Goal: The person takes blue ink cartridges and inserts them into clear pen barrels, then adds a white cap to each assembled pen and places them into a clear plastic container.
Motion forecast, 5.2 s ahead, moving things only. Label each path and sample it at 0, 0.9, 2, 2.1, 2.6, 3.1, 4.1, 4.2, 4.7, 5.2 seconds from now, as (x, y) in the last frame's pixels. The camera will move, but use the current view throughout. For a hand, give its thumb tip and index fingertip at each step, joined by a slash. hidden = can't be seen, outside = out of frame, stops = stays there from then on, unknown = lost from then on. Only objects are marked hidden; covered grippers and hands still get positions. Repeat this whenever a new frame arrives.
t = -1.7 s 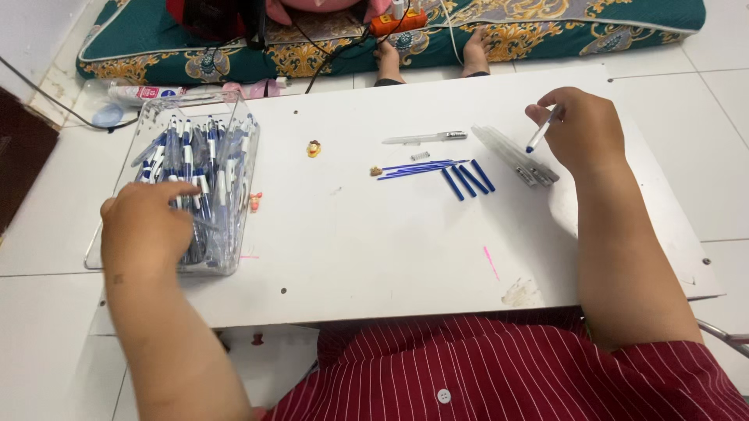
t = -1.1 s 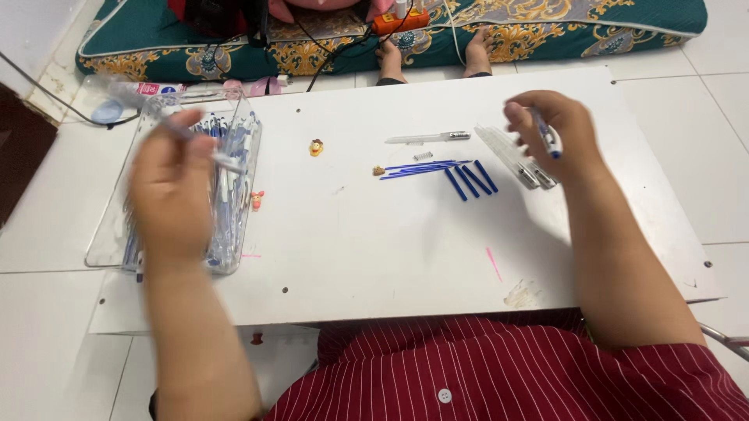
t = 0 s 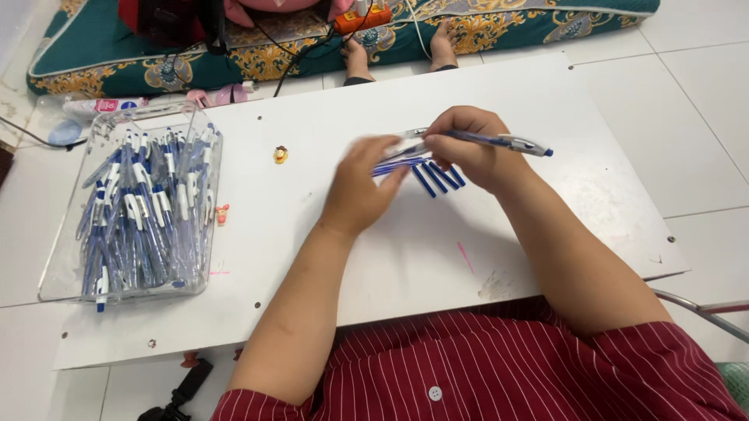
blue and white retractable pen: (491, 140) (470, 164) (493, 147) (480, 156) (473, 170) (506, 120) (427, 208) (458, 178) (552, 114) (523, 122)
clear pen barrel with white clip: (392, 158) (397, 162) (388, 188) (385, 192) (386, 189) (395, 189) (404, 167) (420, 137) (493, 82) (494, 141)
short blue pen plunger: hidden (399, 111) (412, 123) (408, 122) (400, 120) (450, 139) hidden hidden hidden (420, 181)
thin blue ink cartridge: hidden hidden hidden hidden hidden hidden hidden hidden (427, 147) (402, 142)
left hand: (406, 168)/(400, 138) (401, 166)/(407, 149) (396, 185)/(410, 137) (394, 184)/(405, 137) (394, 180)/(398, 129) (401, 188)/(412, 140) (364, 146)/(364, 152) (383, 152)/(383, 158) (409, 163)/(418, 170) (384, 152)/(391, 158)
right hand: (426, 142)/(425, 139) (413, 154)/(409, 146) (433, 133)/(419, 128) (419, 150)/(402, 137) (416, 146)/(398, 142) (450, 109)/(453, 110) (393, 173)/(394, 152) (413, 141)/(413, 138) (490, 75)/(483, 82) (529, 127)/(512, 119)

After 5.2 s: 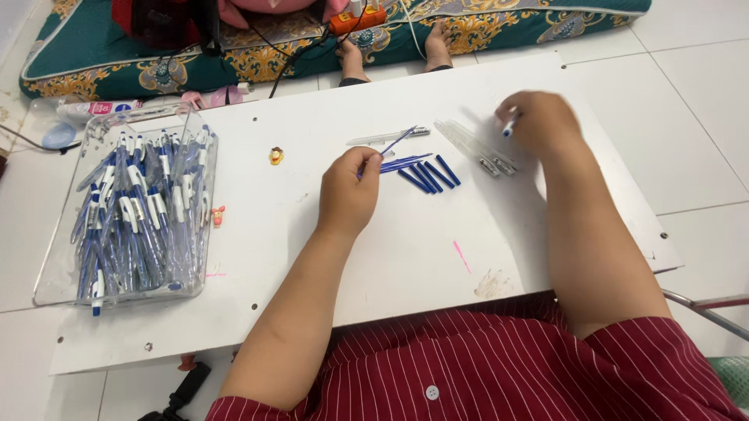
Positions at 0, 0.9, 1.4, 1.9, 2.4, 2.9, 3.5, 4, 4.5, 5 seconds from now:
blue and white retractable pen: (511, 123) (456, 146) (483, 144) (485, 131) (506, 131) (454, 160) (453, 158) (471, 138) (480, 145) (468, 159)
clear pen barrel with white clip: hidden hidden hidden (130, 209) (145, 107) (387, 155) (386, 160) (390, 195) (383, 184) (386, 181)
short blue pen plunger: hidden hidden hidden hidden hidden (384, 103) (385, 102) (393, 110) (401, 117) (398, 110)
thin blue ink cartridge: (391, 145) (380, 162) (377, 167) (377, 167) (377, 167) hidden hidden hidden hidden hidden
left hand: (374, 155)/(382, 161) (361, 165)/(365, 163) (311, 155)/(308, 149) (134, 212)/(131, 222) (161, 108)/(179, 105) (389, 154)/(398, 128) (391, 157)/(394, 132) (403, 181)/(418, 142) (389, 174)/(398, 137) (391, 177)/(394, 131)
right hand: (517, 128)/(500, 120) (429, 128)/(424, 124) (455, 116)/(453, 112) (470, 102)/(468, 100) (461, 90)/(442, 83) (400, 152)/(399, 136) (404, 146)/(400, 139) (421, 125)/(417, 134) (421, 129)/(403, 121) (405, 142)/(393, 128)

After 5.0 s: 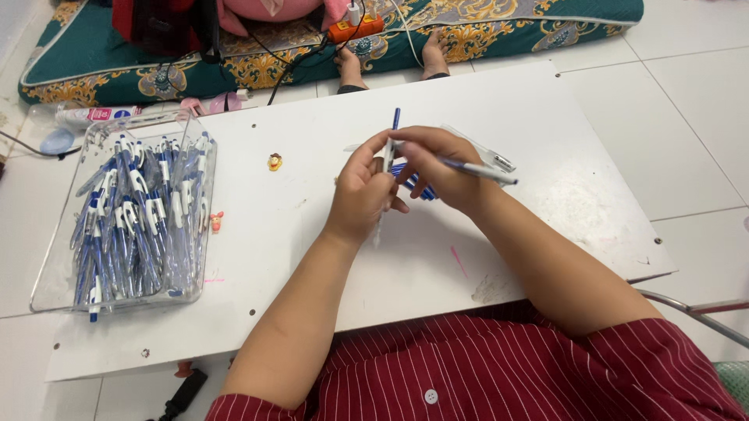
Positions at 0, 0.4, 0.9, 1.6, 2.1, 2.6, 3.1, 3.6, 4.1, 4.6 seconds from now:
blue and white retractable pen: (463, 166) (499, 133) (489, 125) (482, 137) (456, 167) (410, 197) (479, 156) (543, 108) (494, 127) (494, 130)
clear pen barrel with white clip: (384, 187) (399, 200) (391, 190) (398, 202) (365, 182) (354, 167) (419, 134) (495, 84) (479, 155) (479, 155)
short blue pen plunger: (396, 118) (428, 135) (457, 157) (447, 175) stops
thin blue ink cartridge: hidden hidden (405, 129) (422, 140) hidden hidden hidden (392, 165) stops
left hand: (388, 183)/(391, 138) (406, 197)/(419, 145) (396, 189)/(402, 148) (402, 196)/(416, 156) (370, 169)/(361, 133) (349, 152)/(326, 131) (383, 156)/(384, 161) (368, 157)/(377, 153) (368, 161)/(370, 151) (227, 150)/(217, 137)
right hand: (403, 149)/(390, 136) (435, 114)/(428, 121) (458, 144)/(456, 137) (420, 125)/(424, 147) (423, 118)/(419, 111) (381, 170)/(371, 157) (422, 115)/(417, 121) (507, 62)/(499, 76) (480, 118)/(484, 116) (479, 117)/(484, 109)

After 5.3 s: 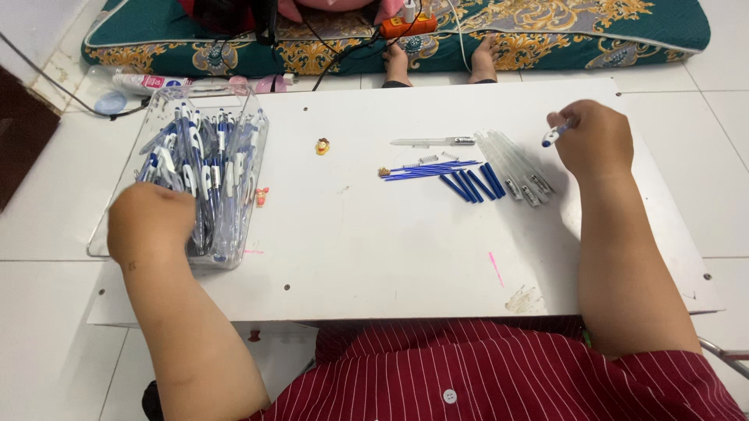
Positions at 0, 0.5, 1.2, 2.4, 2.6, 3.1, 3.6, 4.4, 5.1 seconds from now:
blue and white retractable pen: (555, 133) (520, 174) (518, 165) (528, 161) (527, 164) (536, 177) (598, 129) (452, 205) (463, 235)
clear pen barrel with white clip: (191, 193) (439, 131) (447, 157) (433, 186) (433, 188) (435, 185) (446, 189) (419, 177) (436, 177)
short blue pen plunger: hidden (447, 77) (454, 103) (463, 118) (462, 119) (465, 116) (522, 113) hidden hidden
thin blue ink cartridge: hidden hidden hidden hidden hidden hidden (482, 127) (435, 109) (393, 127)
left hand: (172, 205)/(184, 211) (434, 149)/(427, 122) (457, 164)/(457, 150) (443, 186)/(452, 134) (443, 189)/(450, 134) (445, 190)/(452, 130) (450, 197)/(473, 138) (430, 170)/(432, 120) (405, 135)/(405, 132)
right hand: (554, 117)/(559, 122) (469, 133)/(461, 122) (455, 152)/(456, 145) (465, 148)/(452, 129) (465, 148)/(450, 131) (476, 145)/(457, 119) (535, 94)/(532, 100) (452, 182)/(448, 169) (425, 180)/(422, 164)

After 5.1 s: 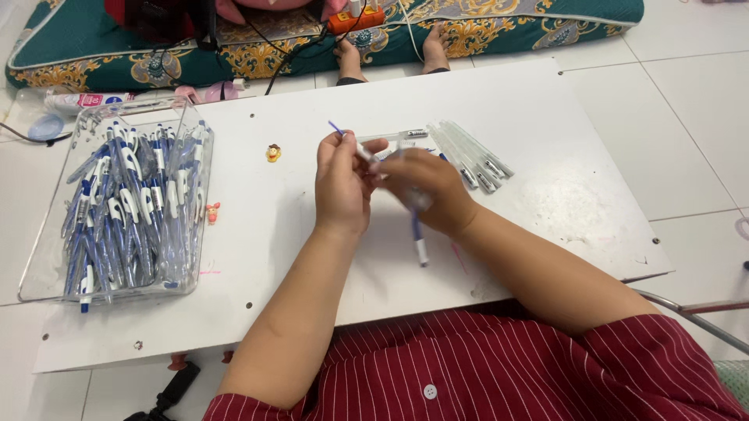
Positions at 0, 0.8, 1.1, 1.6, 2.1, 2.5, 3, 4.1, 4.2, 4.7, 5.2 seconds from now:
blue and white retractable pen: (418, 232) (524, 124) (523, 118) (436, 176) (423, 174) (517, 116) (484, 129) (507, 120) (506, 121) (486, 165) (452, 173)
clear pen barrel with white clip: (386, 175) (472, 105) (474, 105) (414, 120) (418, 122) (512, 84) (488, 154) (488, 154) (488, 154) hidden hidden
clear pen barrel with white clip: hidden hidden hidden hidden hidden hidden hidden (112, 209) (101, 205) (351, 137) (383, 160)
short blue pen plunger: hidden hidden hidden hidden hidden hidden hidden hidden hidden (363, 84) (377, 105)
thin blue ink cartridge: (337, 130) (401, 142) (391, 144) (371, 144) (356, 140) (387, 159) (390, 159) (384, 164) (384, 164) hidden hidden
left hand: (350, 137)/(351, 133) (387, 155)/(389, 154) (371, 161)/(375, 155) (353, 157)/(360, 150) (334, 151)/(340, 144) (367, 165)/(373, 162) (369, 166)/(363, 158) (116, 224)/(126, 231) (103, 224)/(112, 236) (349, 154)/(361, 134) (391, 163)/(389, 151)
right hand: (375, 181)/(368, 165) (487, 81)/(460, 103) (489, 82)/(464, 103) (408, 142)/(394, 120) (413, 142)/(410, 139) (494, 76)/(484, 92) (498, 133)/(493, 140) (485, 94)/(504, 114) (489, 94)/(505, 116) (420, 136)/(396, 127) (393, 162)/(392, 151)

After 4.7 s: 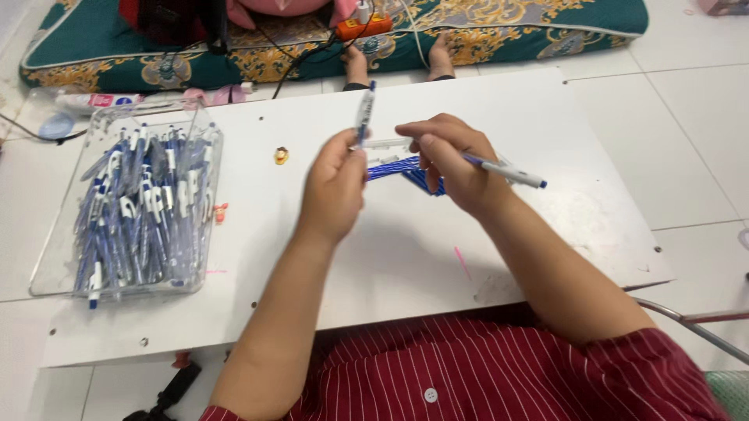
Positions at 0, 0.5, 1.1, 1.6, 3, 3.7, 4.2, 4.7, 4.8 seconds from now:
blue and white retractable pen: (491, 167) (458, 175) (450, 183) (477, 152) (470, 189) (423, 201) (419, 194) (453, 197) (480, 168)
clear pen barrel with white clip: (359, 138) (390, 162) (390, 168) (393, 194) (382, 179) (366, 185) (365, 185) (407, 159) (434, 139)
short blue pen plunger: (372, 87) (385, 108) (386, 115) hidden (398, 120) (409, 171) (414, 175) (420, 180) (421, 181)
left hand: (357, 155)/(369, 135) (398, 164)/(396, 153) (399, 172)/(389, 164) (403, 202)/(416, 155) (389, 175)/(393, 135) (374, 164)/(369, 132) (362, 156)/(365, 138) (368, 154)/(367, 156) (387, 157)/(388, 166)
right hand: (427, 138)/(404, 129) (400, 163)/(399, 153) (401, 160)/(402, 157) (419, 135)/(414, 149) (419, 143)/(400, 142) (403, 183)/(397, 163) (420, 177)/(418, 165) (402, 157)/(400, 151) (437, 126)/(425, 132)

